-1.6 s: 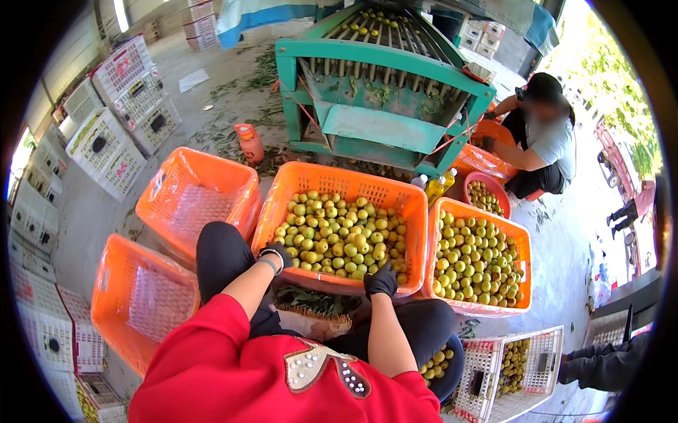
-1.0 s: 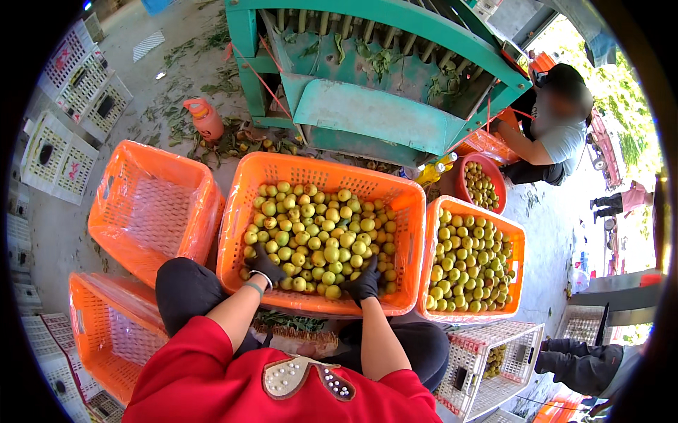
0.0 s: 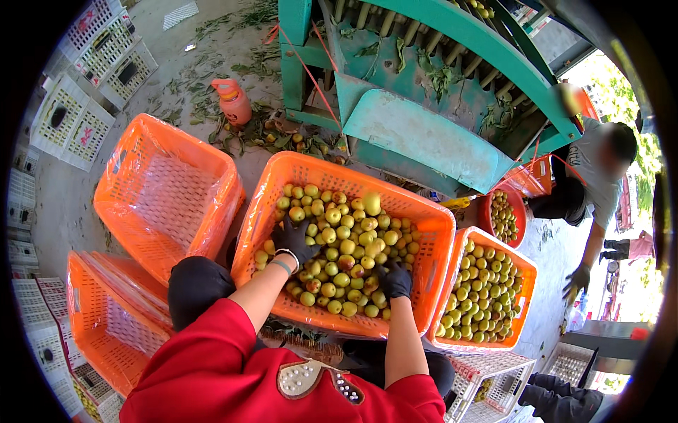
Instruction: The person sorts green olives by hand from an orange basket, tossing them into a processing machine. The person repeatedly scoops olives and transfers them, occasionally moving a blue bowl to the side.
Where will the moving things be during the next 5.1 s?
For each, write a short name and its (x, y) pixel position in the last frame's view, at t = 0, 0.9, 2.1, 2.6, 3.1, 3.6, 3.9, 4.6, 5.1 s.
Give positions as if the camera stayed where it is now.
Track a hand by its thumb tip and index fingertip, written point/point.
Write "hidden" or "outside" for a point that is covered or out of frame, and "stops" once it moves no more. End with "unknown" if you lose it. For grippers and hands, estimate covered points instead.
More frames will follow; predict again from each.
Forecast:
left hand: (317, 249)/(306, 220) (323, 245)/(317, 248) (328, 277)/(328, 268) (314, 287)/(317, 256) (315, 289)/(322, 269) (326, 271)/(319, 247) (329, 264)/(328, 250) (312, 239)/(321, 240) (316, 223)/(313, 204)
right hand: (375, 268)/(386, 262) (361, 290)/(371, 275) (480, 364)/(488, 355) (359, 298)/(369, 288) (331, 268)/(337, 254) (360, 291)/(384, 276) (399, 284)/(421, 276) (340, 294)/(358, 275) (344, 304)/(375, 289)

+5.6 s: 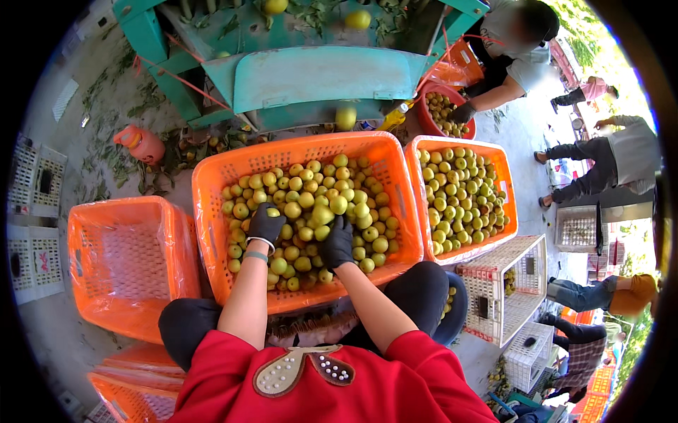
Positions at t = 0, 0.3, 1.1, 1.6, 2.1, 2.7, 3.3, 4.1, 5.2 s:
round green fruit: hidden hidden (328, 280) (302, 282) hidden hidden hidden hidden hidden
round green fruit: hidden hidden (347, 263) (353, 282) hidden hidden hidden hidden hidden
left hand: (283, 219)/(272, 211) (276, 200)/(280, 210) (336, 290)/(337, 259) (310, 294)/(299, 279) (250, 219)/(247, 207) (263, 283)/(239, 252) (296, 225)/(266, 194) (158, 236)/(148, 250) (217, 235)/(195, 224)
right hand: (319, 241)/(338, 213) (364, 231)/(365, 223) (347, 275)/(343, 245) (345, 268)/(333, 270) (365, 254)/(364, 246) (364, 237)/(380, 197) (337, 240)/(330, 202) (334, 211)/(334, 197) (330, 279)/(329, 273)

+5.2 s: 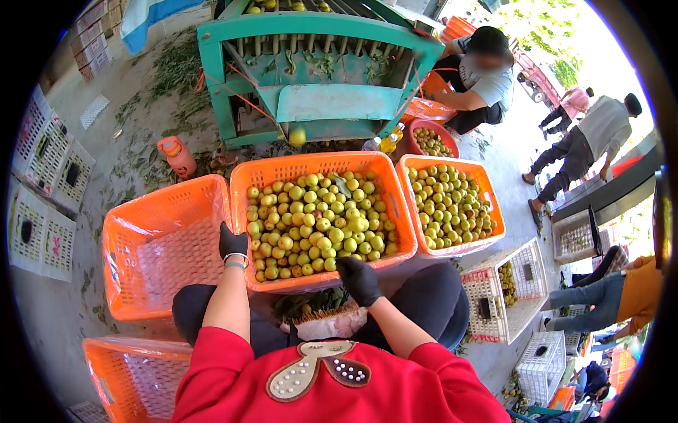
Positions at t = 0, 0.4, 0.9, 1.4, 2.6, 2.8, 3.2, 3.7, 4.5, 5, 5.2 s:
right hand: (340, 264)/(340, 260) (332, 197)/(335, 189) (351, 240)/(340, 229) (300, 319)/(299, 312) (325, 239)/(318, 236) (380, 219)/(387, 209) (370, 205)/(376, 198) (345, 217)/(353, 203) (369, 238)/(379, 220) (346, 231)/(355, 204) (335, 259)/(350, 233)

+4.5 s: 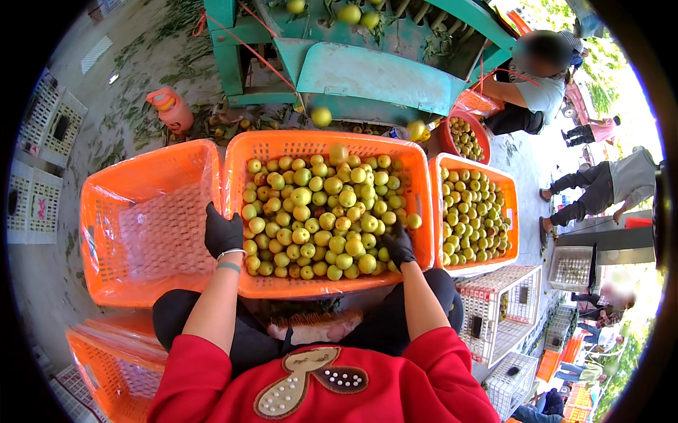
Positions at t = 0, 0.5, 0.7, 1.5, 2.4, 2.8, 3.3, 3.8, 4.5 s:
plastic-lined orange crate: (151, 224) (156, 215) (153, 215) (158, 215) (162, 209) (168, 209) (172, 205) (176, 200) (178, 201)
second orange crate of green fruit: (474, 214) (474, 214) (474, 214) (474, 214) (483, 217) (483, 219) (485, 228) stops
blue plastic bowl: (458, 327) (458, 327) (458, 327) (458, 327) (458, 327) (458, 327) (458, 327) (458, 327) (293, 351)
left hand: (242, 213)/(222, 204) (237, 207)/(218, 196) (241, 206)/(223, 196) (246, 203)/(231, 207) (241, 213)/(233, 212) (249, 225)/(241, 211) (251, 217)/(246, 202) (257, 208)/(248, 194) (274, 326)/(280, 306)
right hand: (386, 236)/(401, 218) (365, 231)/(382, 200) (346, 258)/(369, 232) (426, 234)/(449, 211) (429, 231)/(449, 211) (439, 226)/(454, 210) (445, 226)/(463, 211) (352, 334)/(374, 331) (300, 374)/(300, 377)

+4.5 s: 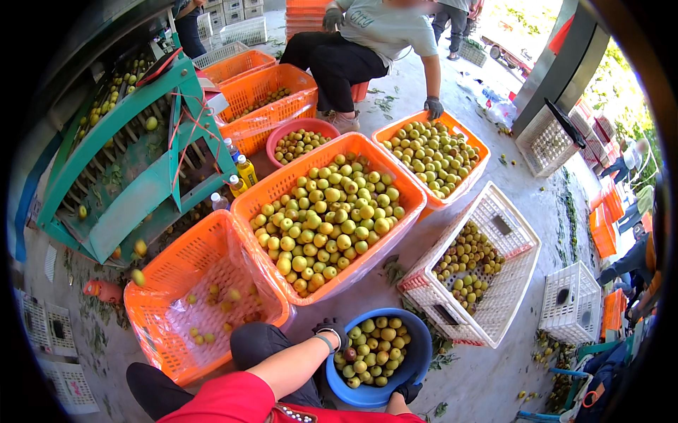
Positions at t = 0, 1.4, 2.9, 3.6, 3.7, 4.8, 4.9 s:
blue plastic bowl: (378, 355) (374, 354) (386, 358) (413, 281) (406, 271) (445, 234) (447, 252)
left hand: (349, 338)/(340, 322) (361, 345)/(358, 343) (364, 336)/(361, 337) (350, 303)/(357, 308) (354, 300)/(360, 305) (386, 250)/(383, 243) (398, 268)/(383, 251)
right hand: (399, 370)/(402, 374) (431, 214)/(445, 206) (424, 374)/(429, 381) (462, 209)/(467, 199) (458, 202)/(462, 191) (508, 206)/(521, 202) (516, 248)/(529, 247)

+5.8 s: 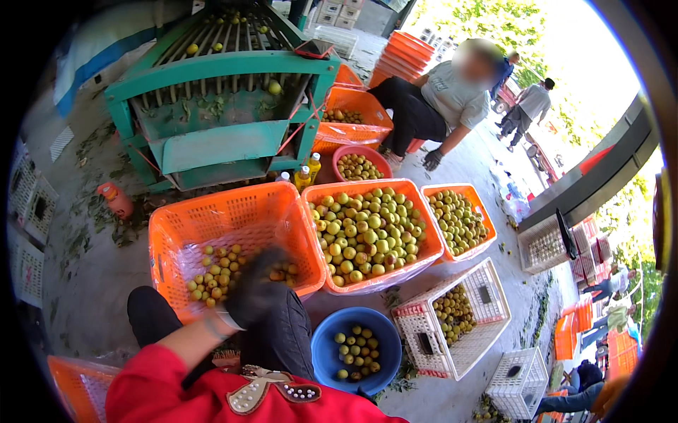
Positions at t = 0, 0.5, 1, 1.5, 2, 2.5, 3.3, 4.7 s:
empty plastic-lined orange crate: (83, 389) (116, 399) (105, 406) outside hidden (40, 331) (89, 287) (96, 286)
left hand: (273, 290)/(268, 257) (144, 404)/(147, 405) (165, 408)/(168, 415) outside outside/(118, 422) (62, 316)/(59, 302) (145, 264)/(142, 266) (219, 295)/(219, 296)
right hand: (356, 379)/(351, 380) (341, 271)/(340, 277) (157, 372)/(151, 371) (159, 404)/(129, 393) outside/(142, 410) (122, 366)/(97, 316) (152, 310)/(156, 295) (262, 290)/(263, 278)

